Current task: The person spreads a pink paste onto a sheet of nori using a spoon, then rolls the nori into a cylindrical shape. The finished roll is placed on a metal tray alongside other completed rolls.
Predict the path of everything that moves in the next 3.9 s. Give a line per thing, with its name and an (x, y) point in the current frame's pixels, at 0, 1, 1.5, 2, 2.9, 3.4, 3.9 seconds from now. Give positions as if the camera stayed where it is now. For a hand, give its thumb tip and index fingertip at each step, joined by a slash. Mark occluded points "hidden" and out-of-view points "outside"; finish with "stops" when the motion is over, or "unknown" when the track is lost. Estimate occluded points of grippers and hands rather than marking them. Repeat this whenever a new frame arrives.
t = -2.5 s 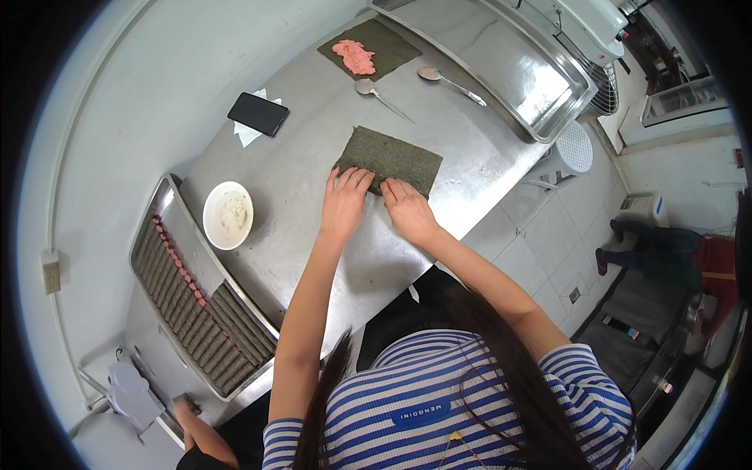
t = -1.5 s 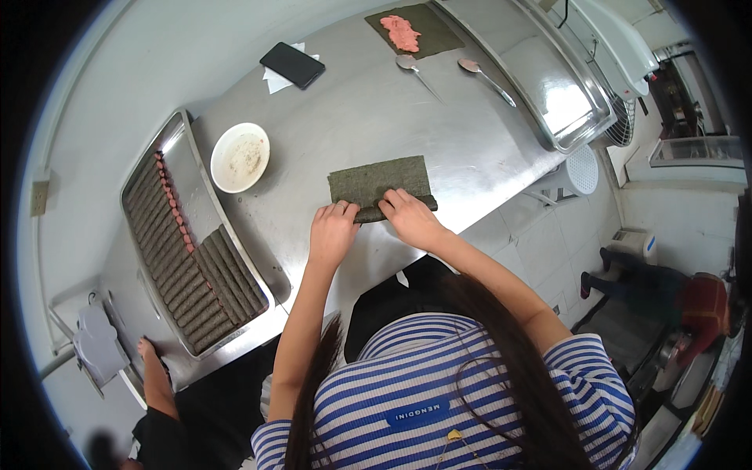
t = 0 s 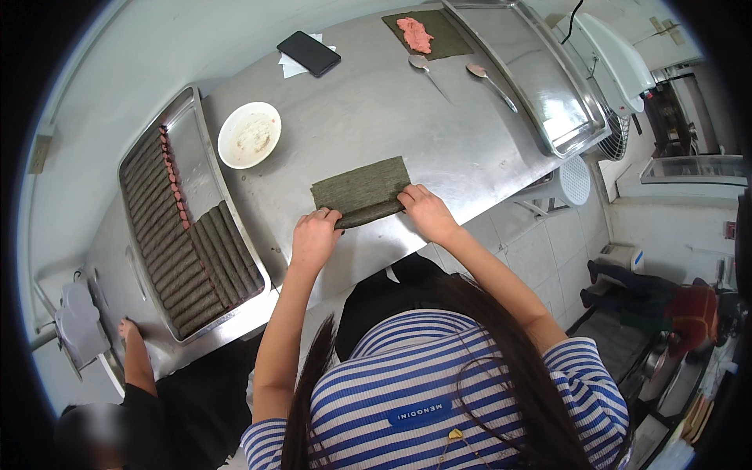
right hand: (410, 210)/(404, 202) (397, 216)/(393, 207) (376, 222)/(362, 207) (385, 213)/(377, 203) (368, 221)/(361, 209) (407, 199)/(403, 192) (367, 214)/(357, 202)

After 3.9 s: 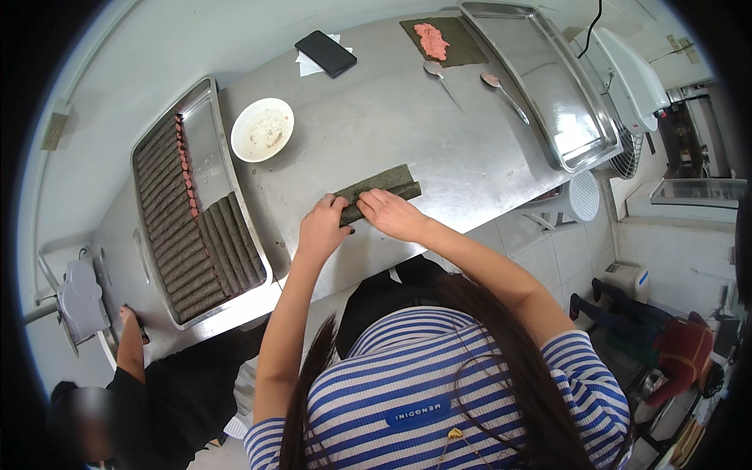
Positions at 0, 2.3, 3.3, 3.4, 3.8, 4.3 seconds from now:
right hand: (373, 216)/(365, 203) (404, 206)/(398, 198) (386, 214)/(371, 201) (386, 215)/(371, 202) (397, 207)/(388, 197) (392, 210)/(385, 200)

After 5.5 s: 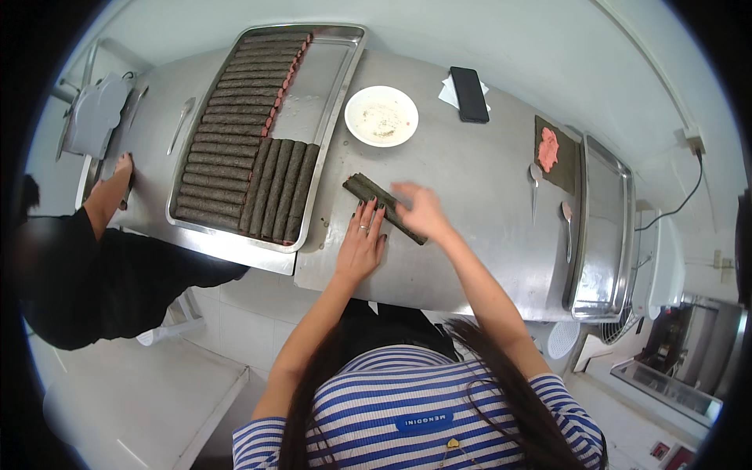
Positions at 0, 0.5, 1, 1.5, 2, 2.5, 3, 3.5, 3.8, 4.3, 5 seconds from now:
right hand: (405, 202)/(395, 181) (397, 164)/(372, 149) (392, 161)/(384, 141) (407, 202)/(382, 193) (388, 153)/(383, 132) (425, 214)/(406, 198) (397, 177)/(387, 156) (411, 171)/(399, 148) (397, 152)/(386, 134) (453, 245)/(432, 226) (400, 205)/(375, 190)

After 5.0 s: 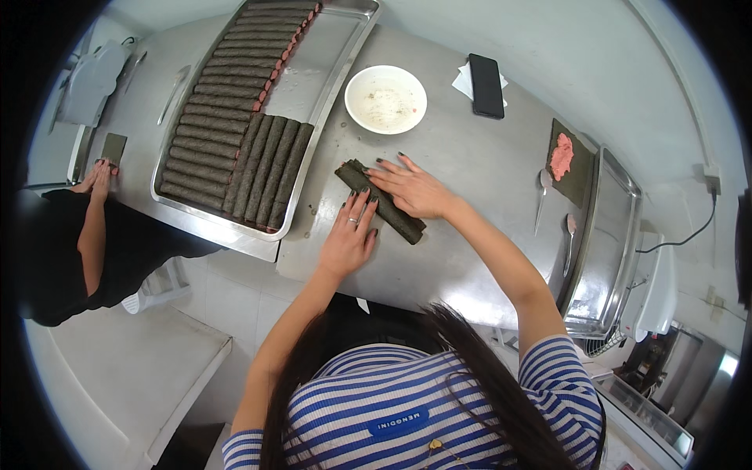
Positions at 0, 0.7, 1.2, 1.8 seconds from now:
left hand: (373, 232)/(374, 201) (357, 225)/(366, 198) (355, 216)/(360, 203) (355, 211)/(361, 193)
right hand: (397, 197)/(372, 178) (376, 208)/(379, 185) (384, 220)/(381, 207) (383, 220)/(382, 204)

